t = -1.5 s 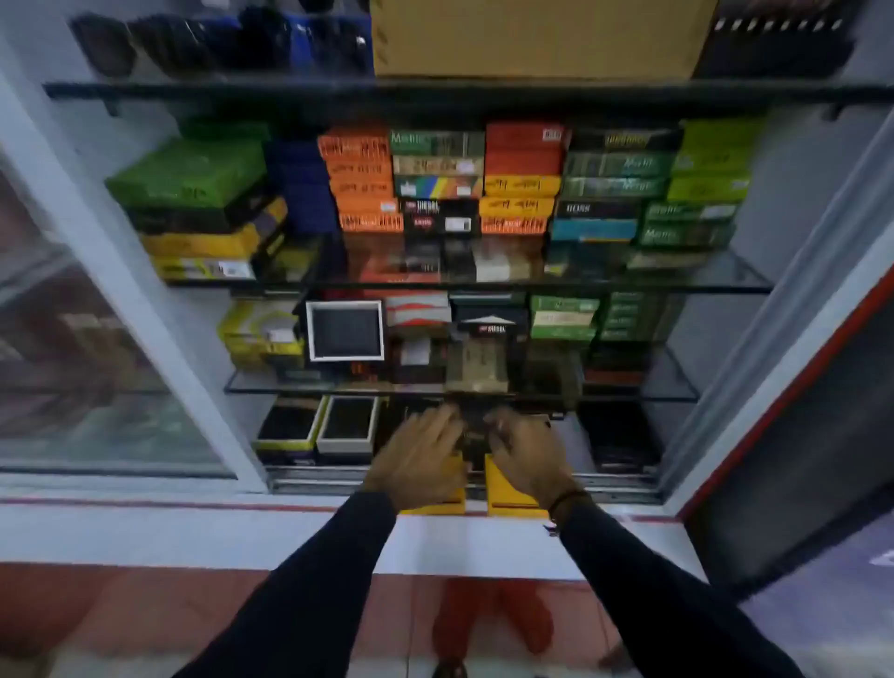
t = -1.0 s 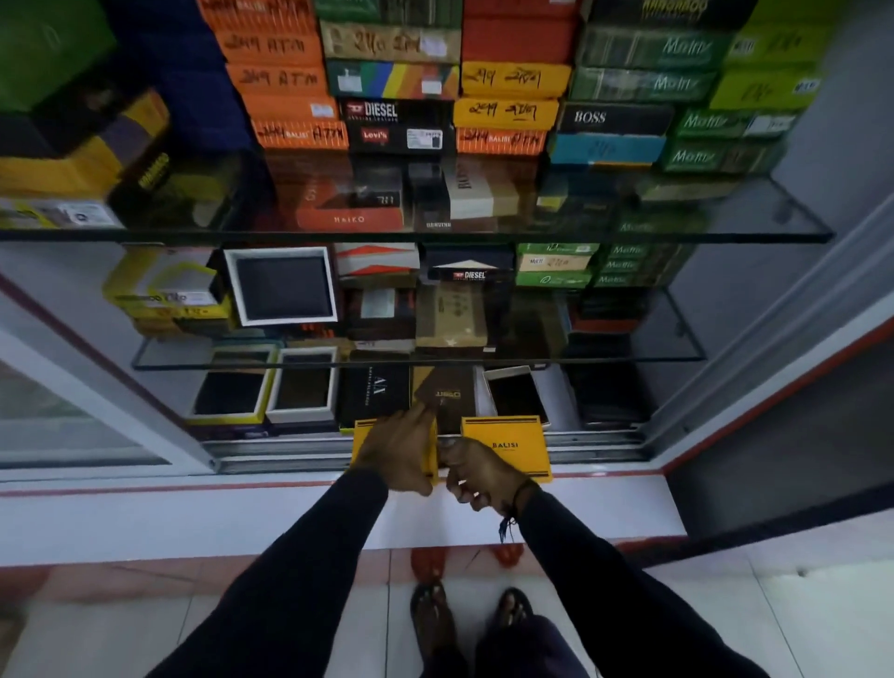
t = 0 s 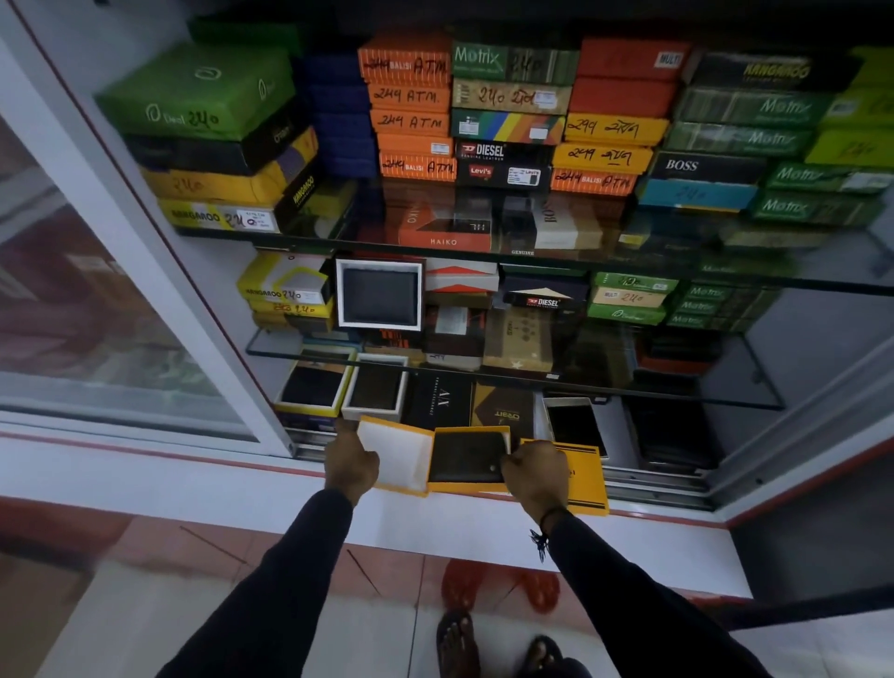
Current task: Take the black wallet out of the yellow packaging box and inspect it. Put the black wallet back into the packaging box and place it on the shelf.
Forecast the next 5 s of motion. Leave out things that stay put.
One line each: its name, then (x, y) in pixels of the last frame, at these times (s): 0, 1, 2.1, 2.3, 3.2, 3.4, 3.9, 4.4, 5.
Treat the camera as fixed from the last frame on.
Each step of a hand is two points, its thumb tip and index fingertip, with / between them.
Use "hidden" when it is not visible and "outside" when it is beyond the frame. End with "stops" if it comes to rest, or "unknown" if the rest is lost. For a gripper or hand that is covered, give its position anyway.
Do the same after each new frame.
black wallet: (467, 457) (473, 465) (491, 450) (489, 452) (465, 460) (463, 462) (457, 458) (498, 431) (484, 451)
yellow box tray: (468, 460) (474, 468) (491, 452) (491, 452) (466, 463) (464, 465) (467, 472) (472, 483) (472, 483)
yellow box lid: (395, 456) (429, 467) (447, 474) (451, 473) hidden hidden hidden hidden hidden
left hand: (369, 457)/(362, 429) (434, 463)/(435, 465) (453, 467)/(448, 469) (455, 458)/(453, 460) (451, 486)/(443, 448) (454, 505)/(446, 447) (447, 504)/(443, 451) (454, 449)/(472, 437) (448, 455)/(448, 446)
right hand: (507, 458)/(507, 476) (510, 464)/(515, 476) (532, 452)/(534, 466) (533, 453)/(534, 466) (498, 457)/(501, 453) (486, 468)/(493, 465) (466, 441)/(479, 438) (500, 443)/(482, 440) (530, 449)/(525, 445)

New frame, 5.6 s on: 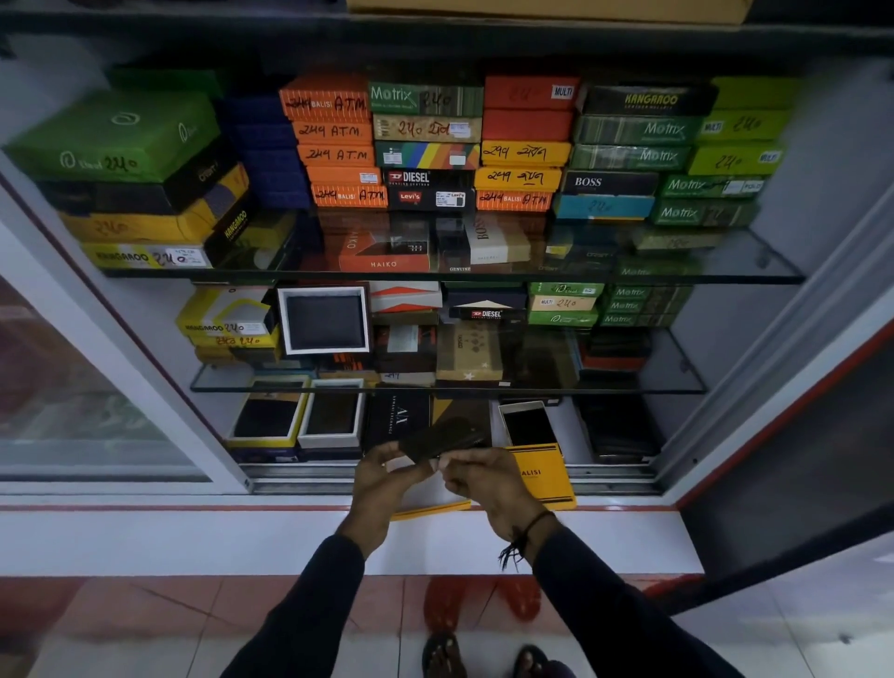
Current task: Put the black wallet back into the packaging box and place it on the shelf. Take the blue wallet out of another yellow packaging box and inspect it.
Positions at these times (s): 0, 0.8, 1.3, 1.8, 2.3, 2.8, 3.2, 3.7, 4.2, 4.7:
black wallet: (441, 440) (476, 479) (446, 457) (445, 457) (423, 478) (424, 461) (448, 345) (448, 323) stops
yellow box tray: (427, 493) (427, 493) (427, 493) (427, 493) (423, 483) (421, 460) (447, 344) (448, 321) stops
yellow box lid: (536, 475) (536, 475) (536, 475) (536, 475) (536, 475) (536, 475) (536, 475) (536, 475) (542, 470) (547, 452)
left hand: (435, 465)/(416, 446) (437, 490)/(447, 450) (422, 484)/(411, 423) (417, 473)/(415, 451) (403, 477)/(395, 476) (395, 464)/(391, 466) (417, 352)/(409, 340) (421, 329)/(409, 316) (552, 514)/(538, 453) (553, 496)/(555, 426)
right hand: (444, 467)/(440, 461) (464, 460)/(454, 459) (464, 463)/(462, 454) (474, 469)/(477, 445) (442, 469)/(450, 470) (441, 458)/(457, 451) (470, 347)/(494, 335) (489, 322)/(499, 316) (579, 487)/(575, 500) (557, 480)/(571, 499)

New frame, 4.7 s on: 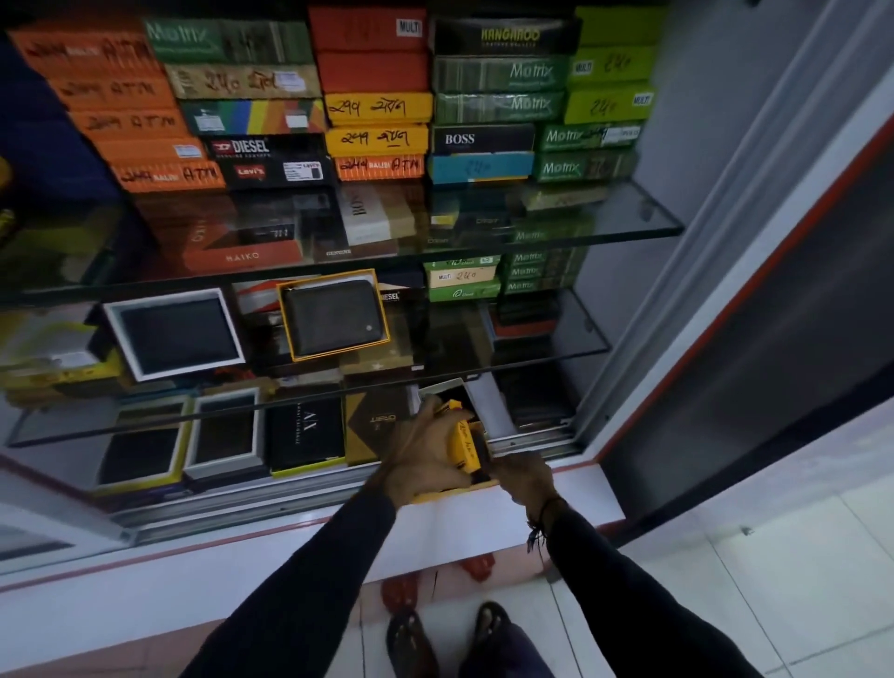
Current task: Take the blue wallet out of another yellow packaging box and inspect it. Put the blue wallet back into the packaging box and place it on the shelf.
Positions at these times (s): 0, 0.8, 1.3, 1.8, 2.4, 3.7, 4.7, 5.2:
blue wallet: (481, 450) (393, 470) (373, 479) (369, 475) (377, 461) (376, 469) (369, 483) (385, 476)
yellow box tray: (472, 475) (397, 467) (380, 478) (384, 486) (369, 505) (369, 505) (377, 483) (390, 471)
yellow box lid: (460, 440) (353, 491) hidden hidden hidden hidden hidden hidden
left hand: (472, 483)/(469, 408) (350, 532)/(346, 498) (365, 526)/(350, 473) (361, 526)/(348, 463) (347, 483)/(362, 461) (337, 477)/(349, 457) (360, 507)/(354, 476) (362, 479)/(356, 486)
right hand: (478, 462)/(494, 479) (439, 461)/(445, 469) (395, 480)/(407, 460) (384, 449)/(398, 439) (389, 454)/(370, 452) (423, 446)/(436, 428) (389, 473)/(402, 466) (412, 471)/(428, 466)

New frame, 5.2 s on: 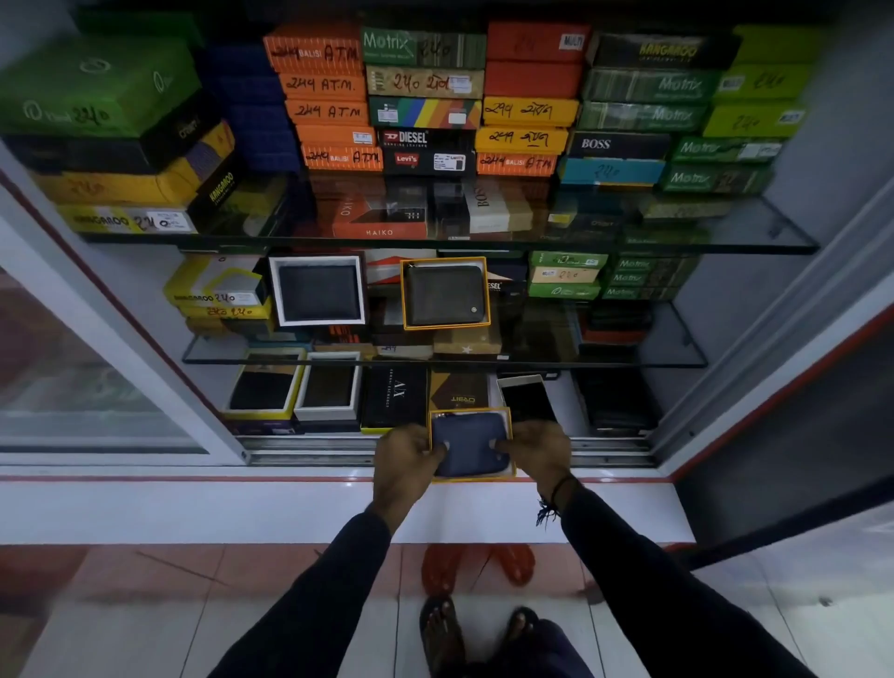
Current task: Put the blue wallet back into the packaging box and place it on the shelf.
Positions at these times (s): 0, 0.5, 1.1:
blue wallet: (469, 445) (563, 311) (556, 290)
yellow box tray: (471, 443) (564, 309) (557, 290)
left hand: (446, 445)/(439, 450) (530, 308)/(518, 309) (523, 297)/(515, 296)
right hand: (491, 447)/(506, 446) (586, 321)/(609, 316) (589, 304)/(597, 309)

